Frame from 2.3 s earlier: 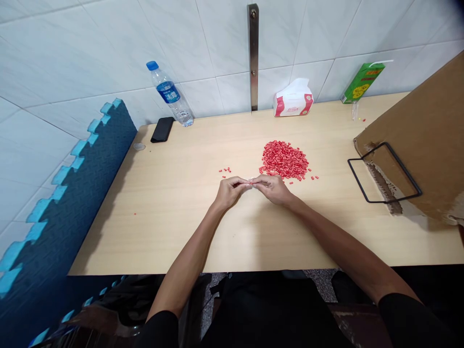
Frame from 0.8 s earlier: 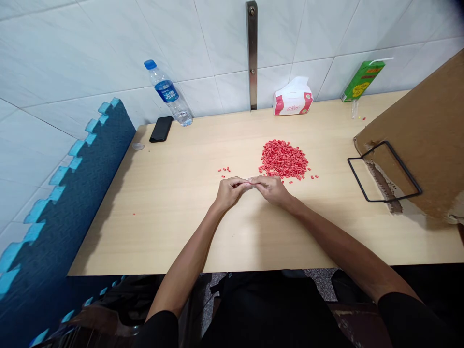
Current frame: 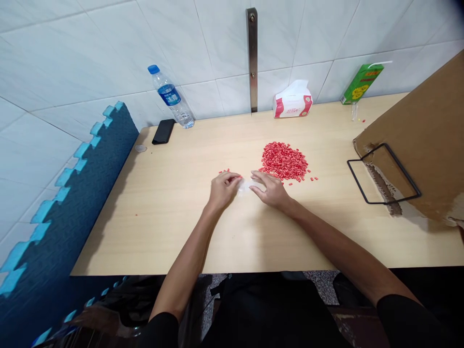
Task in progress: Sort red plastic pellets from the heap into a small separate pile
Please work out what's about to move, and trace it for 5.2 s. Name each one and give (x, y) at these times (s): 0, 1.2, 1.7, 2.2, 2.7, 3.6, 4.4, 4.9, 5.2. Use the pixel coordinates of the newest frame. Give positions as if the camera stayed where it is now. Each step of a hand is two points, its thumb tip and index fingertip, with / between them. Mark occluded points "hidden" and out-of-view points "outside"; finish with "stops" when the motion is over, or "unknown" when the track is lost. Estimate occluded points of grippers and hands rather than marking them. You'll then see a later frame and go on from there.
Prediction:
small red plastic pellet: (240, 179) (211, 175) (211, 175) hidden hidden hidden hidden hidden hidden
left hand: (239, 179)/(239, 178) (172, 128)/(154, 127) (173, 146)/(154, 143) (213, 188)/(212, 184) (227, 198)/(228, 198) (216, 178)/(219, 176) (243, 178)/(244, 176) (251, 193)/(252, 184) (253, 191)/(254, 189)
right hand: (251, 188)/(249, 175) (249, 183)/(248, 177) (251, 183)/(251, 177) (251, 186)/(249, 185) (253, 184)/(251, 183) (253, 184)/(250, 184) (257, 176)/(260, 172) (260, 175)/(260, 174) (261, 175)/(261, 174)

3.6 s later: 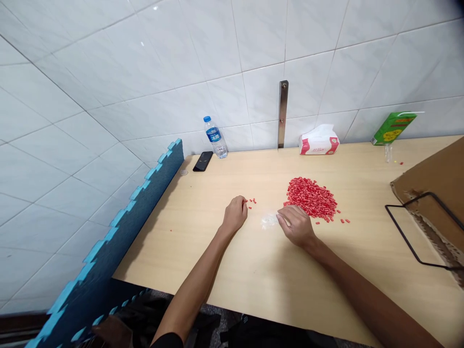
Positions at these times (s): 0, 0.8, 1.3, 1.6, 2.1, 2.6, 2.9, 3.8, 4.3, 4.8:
left hand: (245, 204)/(247, 203) (270, 209)/(271, 207) (278, 225)/(279, 216) (280, 223)/(280, 221) (281, 221)/(279, 220) (277, 217)/(279, 217) (273, 211)/(277, 212) (275, 212)/(278, 212) (275, 211)/(275, 213) (273, 211)/(273, 214)
right hand: (281, 216)/(278, 216) (284, 208)/(287, 204) (288, 207)/(287, 206) (288, 207)/(288, 206) (290, 207)/(289, 206) (284, 209)/(282, 208) (287, 207)/(284, 207) (280, 214)/(276, 213) (280, 214)/(276, 215) (281, 213)/(280, 211)

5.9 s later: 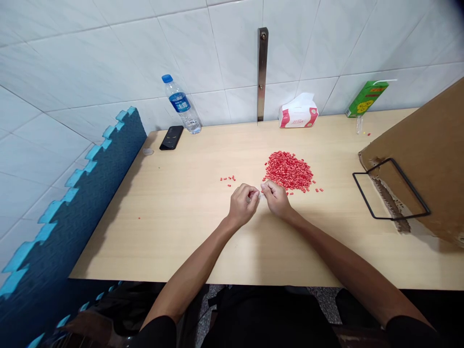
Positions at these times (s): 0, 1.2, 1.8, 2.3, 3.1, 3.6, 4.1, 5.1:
left hand: (257, 193)/(258, 195) (263, 195)/(262, 195) (262, 195)/(261, 195) (262, 195)/(261, 195) (263, 196)/(262, 195) (226, 177)/(226, 177) (251, 194)/(251, 187) (255, 191)/(255, 194)
right hand: (262, 185)/(265, 195) (262, 186)/(264, 196) (261, 187)/(263, 196) (261, 187)/(263, 197) (261, 187)/(266, 197) (272, 182)/(273, 179) (267, 185)/(268, 186) (263, 191)/(260, 193)

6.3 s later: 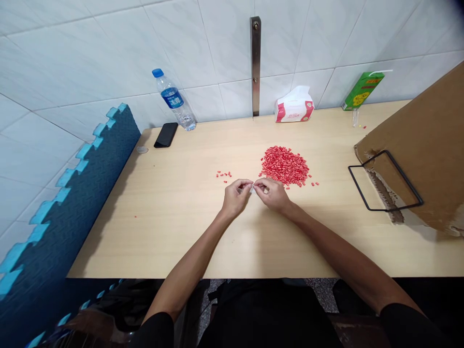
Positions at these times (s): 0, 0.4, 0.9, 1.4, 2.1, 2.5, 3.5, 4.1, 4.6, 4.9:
small red plastic pellet: (254, 184) (256, 184) (258, 181) (256, 182) (257, 180) (286, 159) (315, 173) (330, 160) stops
right hand: (256, 187)/(253, 188) (258, 187)/(257, 185) (259, 179)/(260, 181) (259, 178)/(259, 186) (258, 179)/(258, 183) (287, 158)/(290, 157) (316, 173)/(318, 174) (314, 187)/(311, 185) (308, 182)/(311, 182) (310, 179)/(311, 181)

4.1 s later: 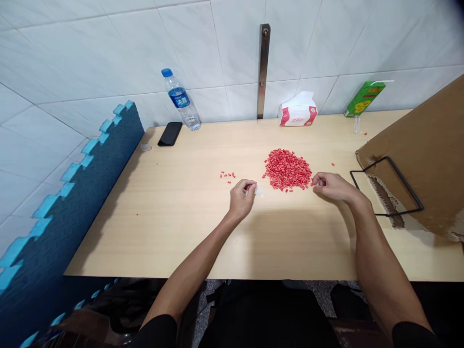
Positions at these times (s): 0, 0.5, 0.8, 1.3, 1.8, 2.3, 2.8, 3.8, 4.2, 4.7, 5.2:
small red plastic pellet: hidden (310, 184) (309, 181) (261, 188) (257, 188) (258, 188) (257, 187) (258, 186) stops
right hand: (317, 190)/(314, 188) (311, 185)/(313, 185) (313, 182)/(314, 184) (265, 189)/(267, 187) (259, 190)/(261, 186) (258, 189)/(260, 187) (258, 189)/(259, 187) (257, 189)/(259, 188) (261, 186)/(261, 185) stops

